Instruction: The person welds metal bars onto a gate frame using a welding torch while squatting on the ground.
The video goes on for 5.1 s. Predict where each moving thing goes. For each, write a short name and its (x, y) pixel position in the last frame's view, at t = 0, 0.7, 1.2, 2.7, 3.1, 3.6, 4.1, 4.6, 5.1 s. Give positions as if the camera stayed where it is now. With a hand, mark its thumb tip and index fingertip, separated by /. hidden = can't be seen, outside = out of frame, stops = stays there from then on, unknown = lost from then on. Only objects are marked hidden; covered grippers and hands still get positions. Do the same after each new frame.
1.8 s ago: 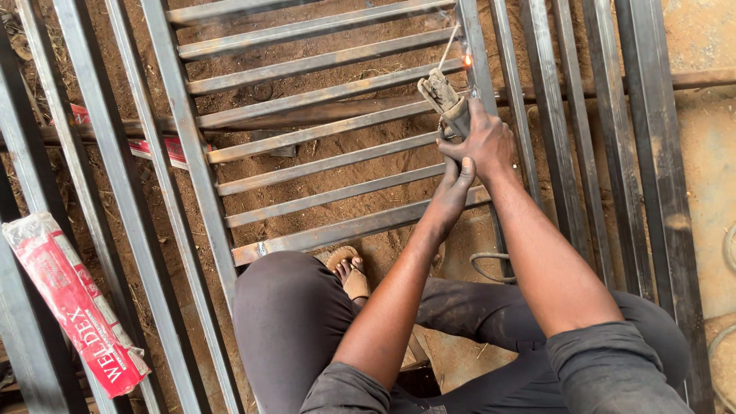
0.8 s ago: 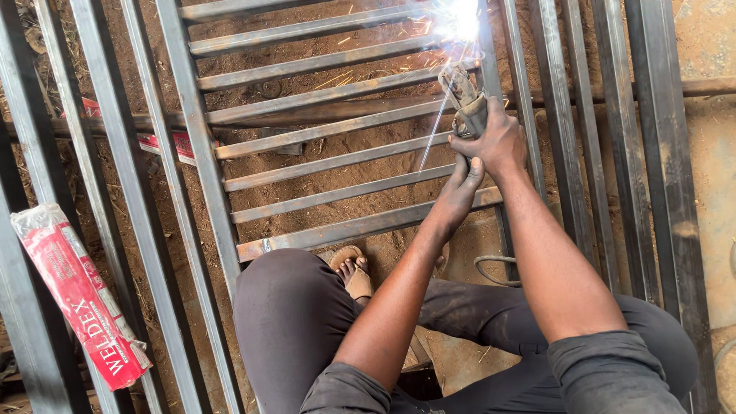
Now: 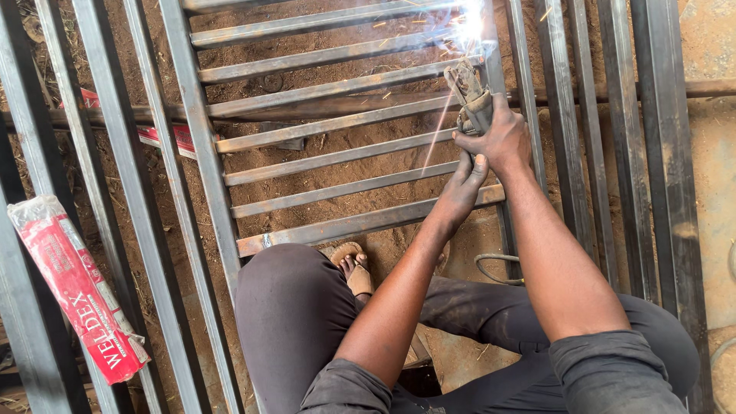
welding electrode holder with rod: (473, 101) (474, 102) (475, 103) (598, 330) (585, 320) (595, 297) (499, 113) (363, 137) (184, 260)
left hand: (484, 158)/(461, 146) (484, 158)/(466, 143) (485, 158)/(466, 146) (469, 195)/(458, 193) (546, 342)/(518, 310) (593, 343)/(566, 306) outside (297, 337)/(263, 282) (281, 324)/(221, 301)
right hand: (455, 137)/(487, 106) (458, 139)/(488, 107) (458, 139)/(490, 105) (558, 344)/(601, 314) (549, 335)/(578, 312) (560, 318)/(587, 287) (528, 203)/(546, 173) (350, 183)/(359, 164) (198, 281)/(179, 224)

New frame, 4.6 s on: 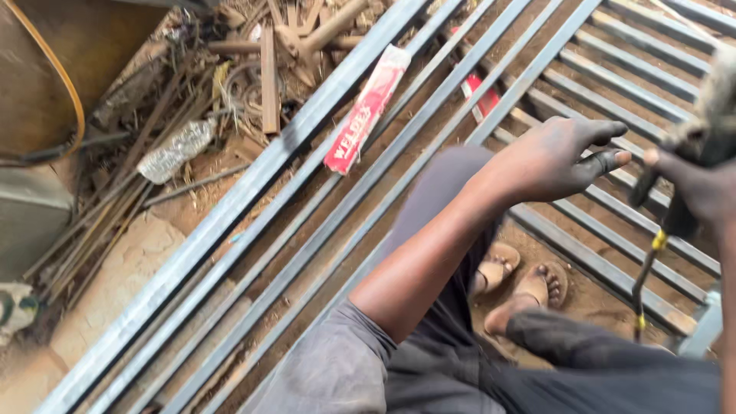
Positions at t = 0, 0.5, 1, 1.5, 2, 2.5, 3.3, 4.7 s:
welding electrode holder with rod: (704, 138) (591, 83) (590, 143) (591, 142) (571, 154) (551, 190) (525, 185) (520, 186)
left hand: (619, 159)/(616, 127) (578, 164)/(548, 130) (553, 196)/(554, 171) (544, 184)/(553, 147) (557, 200)/(544, 182) (553, 224)/(540, 220) (522, 223)/(516, 227) (519, 224)/(513, 230)
right hand: (650, 161)/(667, 159) (558, 108)/(593, 72) (555, 171)/(577, 154) (565, 157)/(585, 144) (550, 184)/(566, 156) (532, 216)/(556, 183) (509, 211)/(523, 180) (505, 213)/(522, 186)

